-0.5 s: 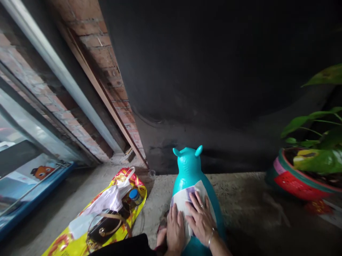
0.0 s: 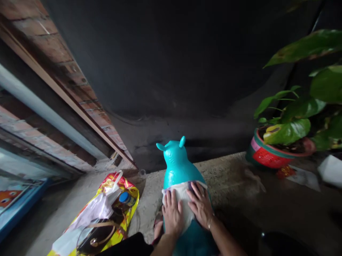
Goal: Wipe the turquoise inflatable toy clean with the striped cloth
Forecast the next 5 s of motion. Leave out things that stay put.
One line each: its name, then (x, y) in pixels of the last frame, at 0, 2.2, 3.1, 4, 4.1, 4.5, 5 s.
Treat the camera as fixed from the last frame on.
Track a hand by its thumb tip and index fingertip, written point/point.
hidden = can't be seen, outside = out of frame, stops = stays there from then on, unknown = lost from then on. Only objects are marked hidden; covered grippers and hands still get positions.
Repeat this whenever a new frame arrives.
white and purple striped cloth: (183, 203) (188, 191) (190, 200) (186, 194) (184, 189) (182, 184) (183, 189)
left hand: (177, 203)/(173, 193) (182, 201)/(183, 189) (183, 213)/(181, 199) (178, 202)/(176, 191) (177, 197)/(174, 187) (175, 195)/(172, 186) (175, 198)/(172, 189)
right hand: (190, 205)/(186, 194) (189, 190)/(192, 180) (193, 209)/(201, 199) (189, 194)/(191, 184) (187, 188)/(189, 178) (185, 189)/(186, 179) (186, 192)/(184, 182)

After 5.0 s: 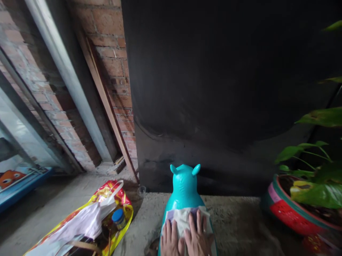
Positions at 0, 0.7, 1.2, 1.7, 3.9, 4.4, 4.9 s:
white and purple striped cloth: (186, 225) (189, 249) (187, 233) (191, 251) outside (189, 233) (189, 243)
left hand: (175, 234)/(173, 221) outside/(176, 244) (176, 239)/(174, 223) outside/(176, 245) outside/(189, 250) (180, 237)/(181, 220) (179, 252)/(177, 232)
right hand: (190, 230)/(189, 216) outside/(194, 250) (190, 232)/(193, 216) unknown

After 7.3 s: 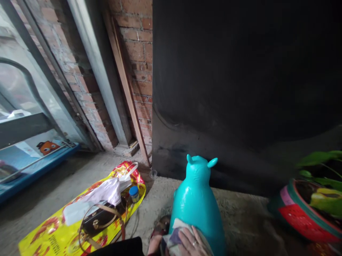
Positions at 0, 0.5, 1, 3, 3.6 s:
white and purple striped cloth: (182, 238) (183, 213) (191, 235) (202, 233) (193, 205)
right hand: (181, 250)/(178, 245) (180, 218)/(178, 202) (197, 254)/(198, 234) (230, 209)/(224, 206) (198, 202)/(198, 190)

